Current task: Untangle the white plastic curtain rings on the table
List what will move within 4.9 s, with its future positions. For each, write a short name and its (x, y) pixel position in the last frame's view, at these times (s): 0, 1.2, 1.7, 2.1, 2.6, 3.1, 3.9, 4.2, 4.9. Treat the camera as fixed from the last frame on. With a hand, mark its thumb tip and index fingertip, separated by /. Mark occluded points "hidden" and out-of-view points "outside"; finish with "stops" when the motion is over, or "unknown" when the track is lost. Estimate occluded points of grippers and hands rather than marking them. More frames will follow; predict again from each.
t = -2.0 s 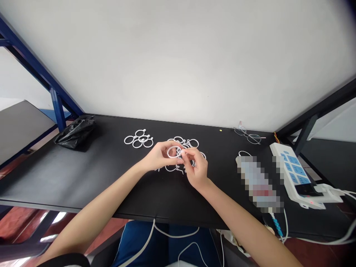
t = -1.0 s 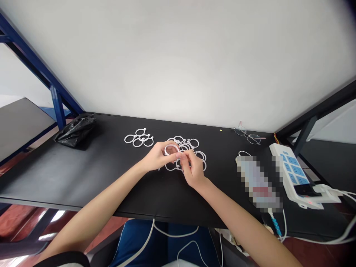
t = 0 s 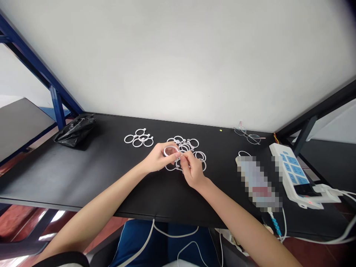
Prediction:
white plastic curtain ring: (171, 151) (171, 151) (171, 152) (171, 151) (168, 148) (160, 141) (150, 142) stops
left hand: (181, 155)/(178, 155) (181, 155)/(178, 156) (181, 156)/(178, 156) (181, 155)/(178, 157) (180, 153)/(175, 150) (166, 142)/(164, 137) (151, 137)/(145, 132) (165, 148)/(160, 147) (161, 158)/(166, 155)
right hand: (182, 157)/(181, 163) (182, 158)/(180, 164) (182, 158)/(181, 164) (182, 158)/(181, 164) (178, 160)/(179, 163) (175, 162)/(178, 164) stops

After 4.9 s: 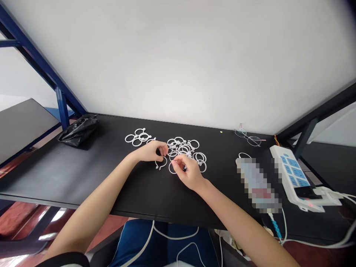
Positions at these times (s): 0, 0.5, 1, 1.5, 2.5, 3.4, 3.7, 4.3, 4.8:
white plastic curtain ring: (161, 161) (164, 163) (166, 156) (169, 153) (173, 149) (171, 152) stops
left hand: (162, 159)/(166, 156) (163, 161)/(167, 157) (170, 154)/(167, 152) (174, 147)/(171, 147) (175, 143)/(181, 143) (182, 156)/(179, 150) stops
right hand: (174, 163)/(175, 165) (174, 163)/(175, 165) (172, 165)/(174, 164) (175, 159)/(176, 156) (181, 155)/(179, 154) (183, 158)/(180, 156) (182, 158)/(181, 161) (182, 159)/(179, 160) (181, 159)/(178, 160)

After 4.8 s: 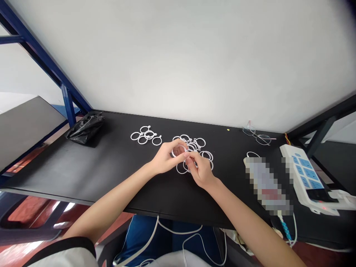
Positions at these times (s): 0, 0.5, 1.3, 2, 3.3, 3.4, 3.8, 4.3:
white plastic curtain ring: (179, 151) (178, 150) (178, 151) (178, 151) (178, 152) (178, 151) (166, 138) (158, 138)
left hand: (189, 154)/(187, 151) (186, 151)/(185, 152) (187, 152)/(184, 155) (187, 153)/(184, 155) (187, 153)/(183, 155) (188, 152)/(184, 154) (173, 136)/(170, 135) (161, 132)/(162, 133)
right hand: (188, 159)/(185, 159) (189, 159)/(188, 164) (187, 160)/(191, 169) (187, 161)/(189, 169) (187, 161)/(188, 169) (186, 159)/(189, 167) (176, 174)/(180, 171) (182, 167)/(181, 170)

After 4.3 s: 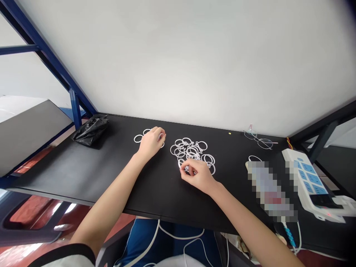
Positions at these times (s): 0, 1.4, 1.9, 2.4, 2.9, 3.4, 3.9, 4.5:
white plastic curtain ring: (161, 141) (160, 143) (159, 144) (159, 144) (159, 148) stops
white plastic curtain ring: (186, 168) (195, 155) (195, 155) (193, 152) (193, 153) (193, 153) (191, 153) (188, 155)
left hand: (164, 135)/(164, 136) (163, 139)/(163, 140) (161, 140)/(163, 140) (160, 140)/(162, 140) (161, 139)/(162, 139) (175, 142)/(176, 141) (196, 160)/(197, 149) (197, 162)/(194, 154)
right hand: (184, 170)/(183, 172) (190, 155)/(194, 150) (193, 152)/(200, 155) (194, 151)/(201, 157) (194, 151)/(201, 156) (195, 151)/(203, 161) (198, 151)/(198, 143) (191, 153)/(189, 153)

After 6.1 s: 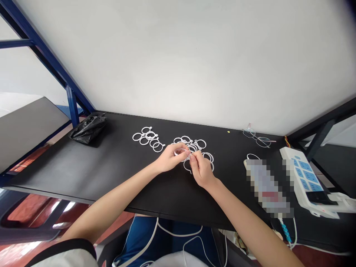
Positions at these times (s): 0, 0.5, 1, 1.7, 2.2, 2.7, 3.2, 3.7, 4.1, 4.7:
white plastic curtain ring: (181, 151) (182, 152) (180, 153) (180, 153) (180, 153) (180, 153) (180, 153) (173, 144) (158, 132) (159, 134)
left hand: (190, 151)/(187, 156) (192, 152)/(192, 151) (188, 147)/(186, 156) (188, 149)/(185, 155) (188, 150)/(185, 156) (188, 150)/(185, 156) (188, 150)/(185, 156) (180, 140)/(179, 147) (165, 126)/(162, 128) (159, 130)/(157, 127)

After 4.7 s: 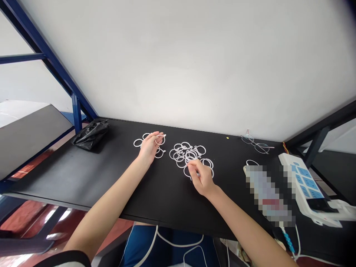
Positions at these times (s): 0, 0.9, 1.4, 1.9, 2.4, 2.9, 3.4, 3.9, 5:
white plastic curtain ring: (174, 154) (177, 154) (176, 155) (178, 154) (179, 155) (179, 154) (178, 152) (176, 150) (180, 149)
white plastic curtain ring: (181, 162) (181, 162) (181, 162) (181, 162) (181, 162) (181, 162) (181, 162) (181, 162) (189, 162)
left hand: (160, 137)/(158, 133) (172, 158)/(181, 157) (177, 157)/(182, 160) (180, 159)/(183, 161) (181, 161)/(184, 162) (180, 158)/(184, 158) (179, 150)/(182, 149) (179, 143)/(180, 146) (181, 145)/(187, 143)
right hand: (190, 167)/(187, 169) (191, 166)/(187, 167) (190, 166)/(188, 167) (190, 166)/(188, 168) (189, 166)/(186, 168) (189, 166)/(187, 169) (189, 167)/(187, 169) (189, 166)/(186, 168) (194, 159)/(190, 158)

